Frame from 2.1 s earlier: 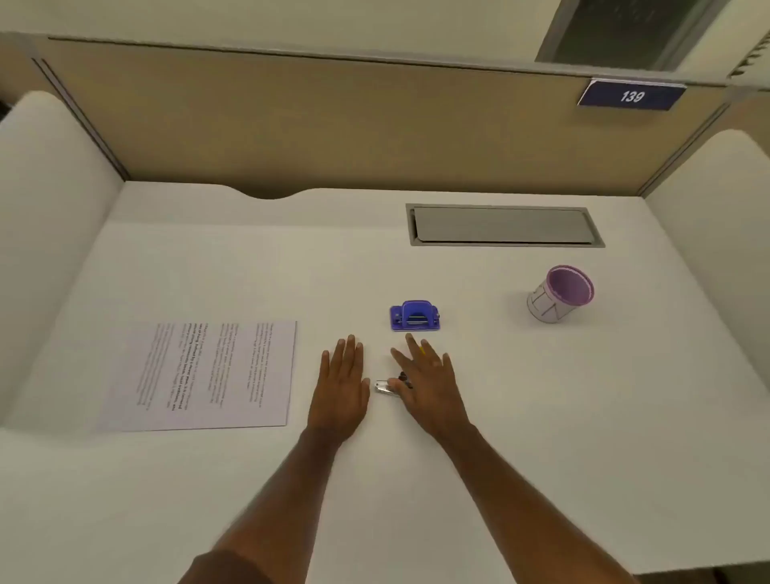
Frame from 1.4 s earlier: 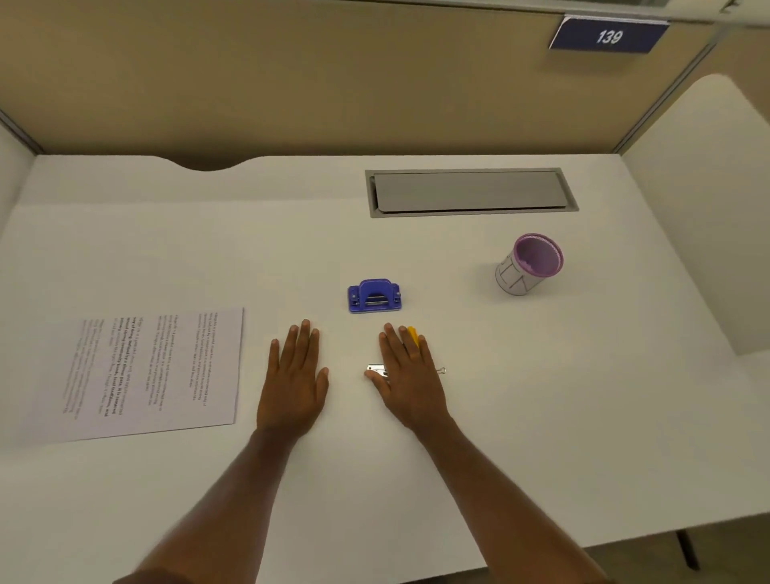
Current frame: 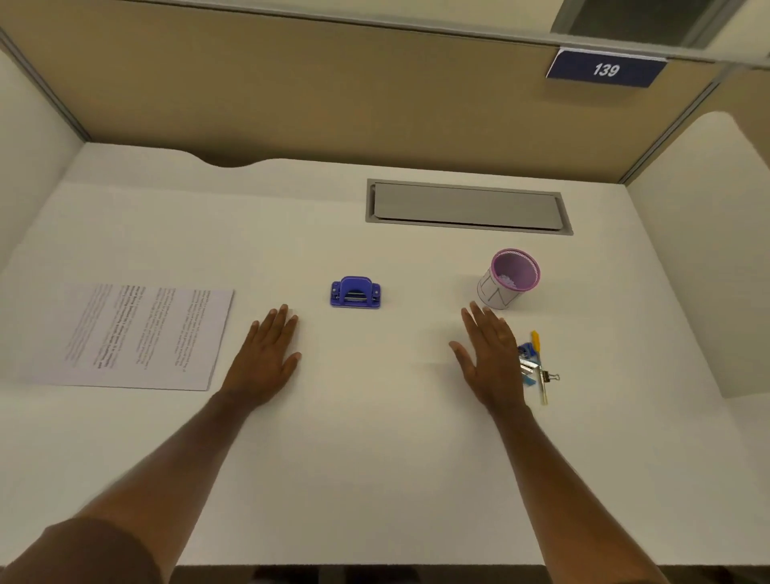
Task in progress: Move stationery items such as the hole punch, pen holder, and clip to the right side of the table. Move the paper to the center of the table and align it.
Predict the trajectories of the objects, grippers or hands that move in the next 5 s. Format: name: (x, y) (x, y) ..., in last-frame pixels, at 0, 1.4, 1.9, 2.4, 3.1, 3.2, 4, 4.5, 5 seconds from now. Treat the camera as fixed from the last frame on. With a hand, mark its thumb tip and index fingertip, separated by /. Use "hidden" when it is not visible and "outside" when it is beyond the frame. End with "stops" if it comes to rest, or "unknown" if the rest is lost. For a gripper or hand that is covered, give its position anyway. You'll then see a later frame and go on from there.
stack of printed paper: (135, 336) (135, 336) (135, 336) (138, 335) (166, 329) (181, 335) (314, 362) (344, 368) (349, 357)
left hand: (295, 350)/(289, 316) (139, 322)/(133, 291) (145, 323)/(135, 291) (141, 322)/(134, 291) (85, 292)/(97, 288) (104, 304)/(130, 312) (247, 339)/(253, 348) (280, 349)/(285, 359) (276, 334)/(280, 348)
right hand: (455, 340)/(467, 311) (233, 300)/(251, 287) (233, 294)/(224, 308) (208, 353)/(208, 359) (247, 354)/(242, 359) (263, 361)/(259, 368) (394, 383)/(393, 389) (423, 370)/(421, 375) (428, 362)/(427, 363)

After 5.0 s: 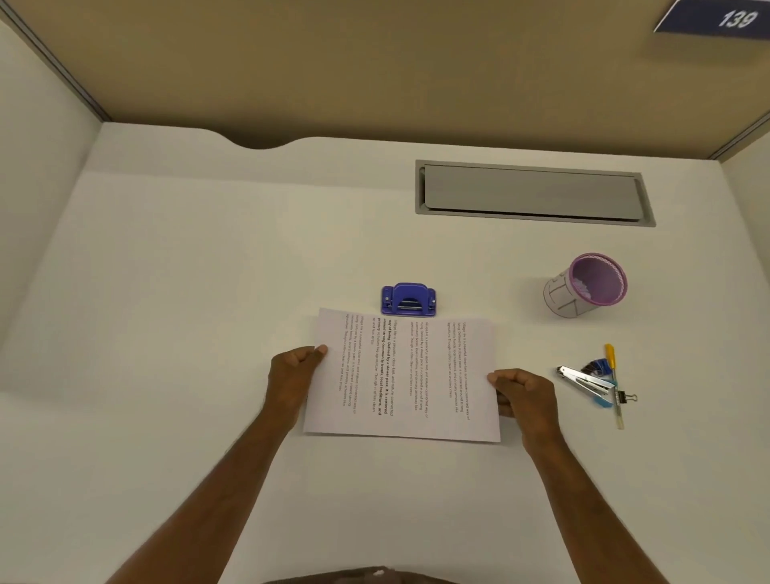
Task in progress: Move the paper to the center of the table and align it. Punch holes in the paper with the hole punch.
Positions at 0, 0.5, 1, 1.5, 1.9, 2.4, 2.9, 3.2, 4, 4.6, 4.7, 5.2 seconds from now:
stack of printed paper: (404, 374) (403, 370) (401, 372) (401, 369) (400, 365) (394, 362) (391, 356) (402, 354) (403, 361) stops
left hand: (324, 347)/(329, 363) (323, 342)/(327, 357) (320, 341)/(326, 355) (321, 339)/(328, 349) (321, 335)/(324, 350) (315, 333)/(318, 350) (314, 325)/(312, 346) (326, 323)/(322, 347) (294, 318)/(306, 321) (421, 281)/(411, 246) (442, 274)/(427, 232) (465, 260)/(445, 220)
right hand: (491, 379)/(489, 380) (491, 377)/(489, 376) (487, 380)/(486, 379) (487, 378)/(485, 377) (485, 370)/(483, 369) (479, 369)/(477, 368) (476, 362)/(475, 363) (487, 358)/(487, 359) (512, 351)/(504, 353) (419, 341)/(453, 303) stops

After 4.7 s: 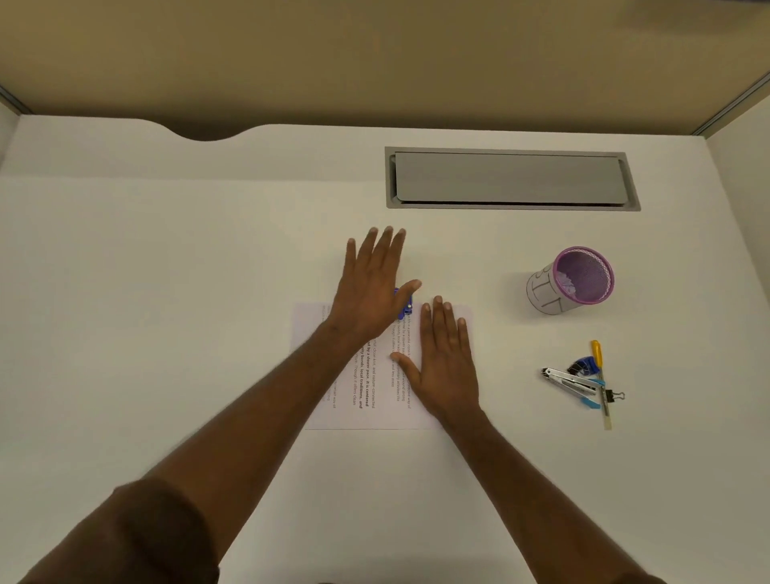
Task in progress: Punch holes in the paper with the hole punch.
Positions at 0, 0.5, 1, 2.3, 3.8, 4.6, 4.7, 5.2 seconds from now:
blue hole punch: (401, 303) (392, 310) (394, 310) (379, 321) (384, 294) stops
left hand: (415, 278)/(397, 232) (440, 260)/(417, 215) (438, 256)/(419, 215) (332, 410)/(337, 376) (391, 289)/(379, 279) (392, 286)/(381, 270) stops
right hand: (395, 350)/(430, 305) (393, 351)/(426, 308) (394, 352)/(428, 308) (391, 388)/(418, 341) (393, 350)/(421, 307) (392, 370)/(420, 326) stops

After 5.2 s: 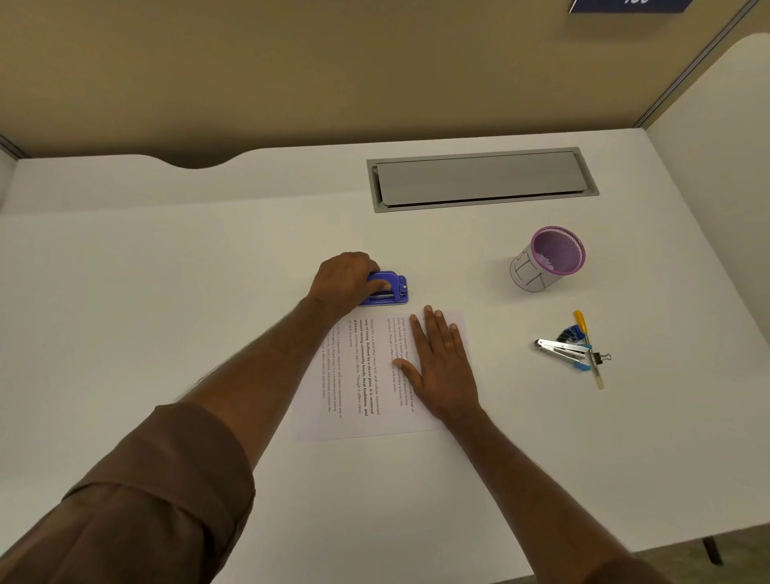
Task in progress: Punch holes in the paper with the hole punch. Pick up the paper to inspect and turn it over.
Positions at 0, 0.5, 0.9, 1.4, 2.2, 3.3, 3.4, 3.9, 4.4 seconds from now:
stack of printed paper: (383, 374) (383, 374) (383, 374) (383, 374) (389, 368) (418, 310) (415, 311) (406, 347) (405, 344)
left hand: (388, 282)/(372, 270) (371, 267)/(363, 256) (348, 356)/(354, 346) (372, 397)/(367, 361) (375, 395)/(369, 356) (370, 298)/(375, 291) (365, 303)/(368, 294) (357, 344)/(356, 333) (357, 346)/(354, 324)
right hand: (398, 357)/(419, 315) (398, 357)/(419, 315) (416, 353)/(435, 313) (460, 354)/(474, 349) (459, 369)/(468, 374) (534, 268)/(573, 199) (502, 300)/(532, 247) (449, 351)/(449, 346) (442, 356)/(444, 347)

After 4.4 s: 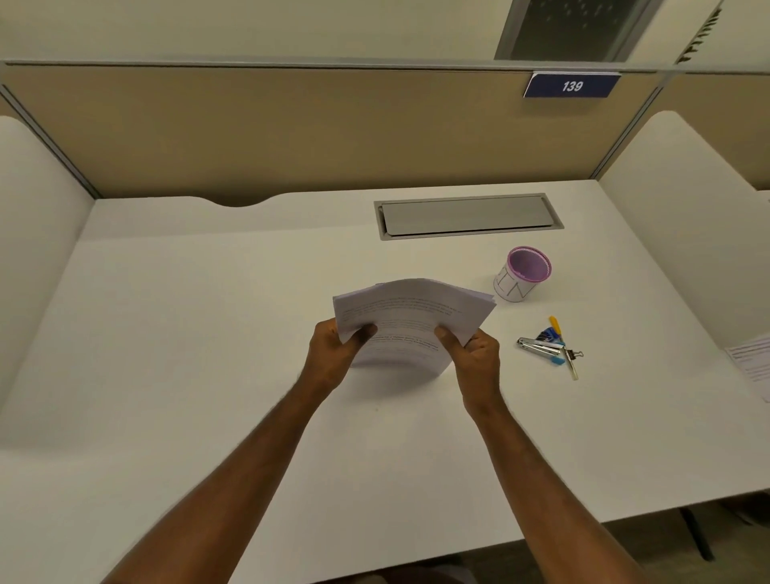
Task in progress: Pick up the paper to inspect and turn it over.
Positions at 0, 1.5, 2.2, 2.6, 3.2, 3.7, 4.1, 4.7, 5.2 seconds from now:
stack of printed paper: (408, 328) (409, 315) (396, 299) (408, 308) (403, 296) (352, 313) (275, 328) (229, 352) (230, 354)
left hand: (371, 322)/(368, 307) (375, 314)/(373, 299) (367, 299)/(367, 288) (381, 309)/(383, 293) (376, 298)/(372, 281) (328, 303)/(329, 300) (244, 311)/(244, 322) (182, 343)/(177, 359) (175, 345)/(177, 358)
right hand: (436, 325)/(437, 315) (435, 317)/(433, 308) (426, 303)/(423, 289) (430, 306)/(433, 279) (420, 294)/(423, 275) (366, 292)/(367, 283) (303, 305)/(304, 301) (269, 337)/(274, 346) (270, 335)/(274, 344)

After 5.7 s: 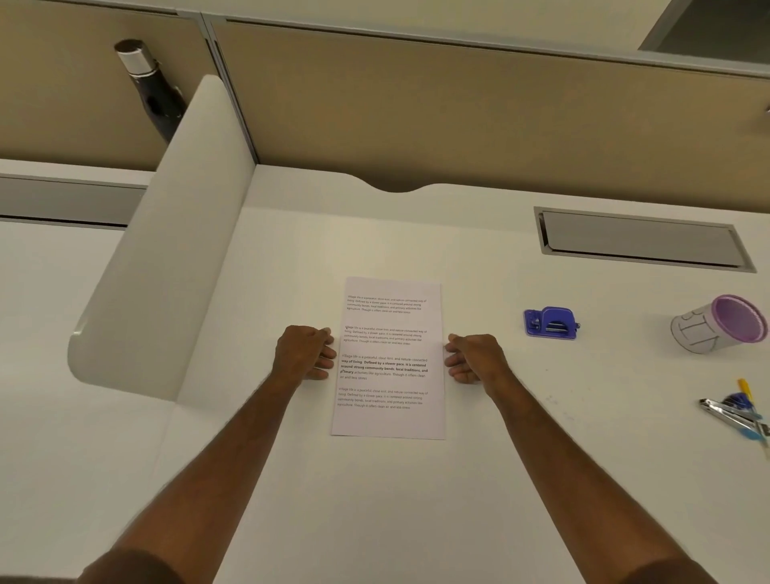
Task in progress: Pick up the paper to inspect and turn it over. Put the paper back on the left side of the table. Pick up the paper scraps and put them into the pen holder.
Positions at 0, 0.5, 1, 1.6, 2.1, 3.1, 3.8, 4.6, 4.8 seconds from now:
tiny paper scraps: (558, 402) (558, 402) (558, 402) (558, 402) (561, 399) (566, 393) (568, 401) (568, 385) (568, 385)
left hand: (326, 330)/(331, 345) (349, 331)/(353, 342) (517, 385)/(505, 348) (547, 379)/(517, 338) (513, 366)/(501, 336) stops
right hand: (451, 338)/(450, 352) (461, 343)/(459, 353) (555, 372)/(549, 367) (604, 394)/(609, 360) (527, 414)/(535, 377) (576, 378)/(549, 373) (602, 383)/(575, 379) (624, 360)/(595, 354) (607, 363)/(585, 349)

